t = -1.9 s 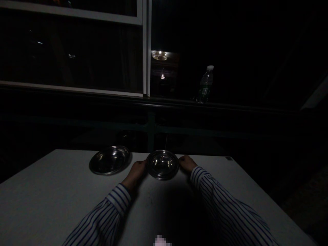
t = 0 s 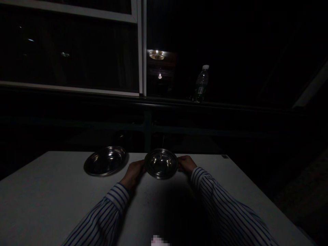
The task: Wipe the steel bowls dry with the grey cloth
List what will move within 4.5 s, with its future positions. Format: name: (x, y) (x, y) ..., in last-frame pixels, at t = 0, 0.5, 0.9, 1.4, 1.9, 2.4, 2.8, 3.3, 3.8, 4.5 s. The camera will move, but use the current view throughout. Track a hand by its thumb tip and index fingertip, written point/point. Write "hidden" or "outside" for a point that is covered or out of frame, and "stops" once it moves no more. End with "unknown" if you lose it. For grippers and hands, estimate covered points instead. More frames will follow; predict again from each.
shallow steel bowl: (161, 164) (180, 162) (194, 164) (200, 164) stops
grey cloth: hidden hidden (196, 219) (196, 219) (196, 219) (195, 220) (194, 215) (190, 211) stops
smartphone with lit screen: (159, 242) (159, 242) (159, 242) (159, 242) (159, 242) (159, 242) (159, 242) (159, 242) (159, 242) outside
left hand: (148, 162)/(150, 163) (166, 161)/(165, 166) (181, 161)/(180, 164) (187, 162)/(187, 164) unknown
right hand: (174, 158)/(174, 163) (192, 156)/(192, 161) (204, 157)/(204, 163) (209, 158)/(209, 163) (215, 170)/(214, 173) (202, 202)/(197, 195) (195, 191)/(192, 185) (193, 188)/(192, 185) (191, 210)/(189, 203) outside/(159, 238)

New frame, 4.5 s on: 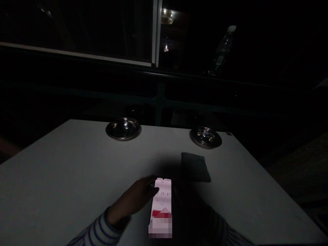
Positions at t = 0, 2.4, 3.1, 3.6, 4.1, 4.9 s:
shiny steel bowl: (123, 128) (128, 132) (126, 130) (124, 127) (133, 126) (166, 148)
smartphone with lit screen: (161, 208) hidden hidden hidden (159, 187) (159, 187)
right hand: (172, 191)/(170, 182) (140, 126)/(142, 128) (140, 124)/(142, 127) (141, 120)/(141, 121) (152, 121)/(153, 122) (182, 148)/(178, 148)

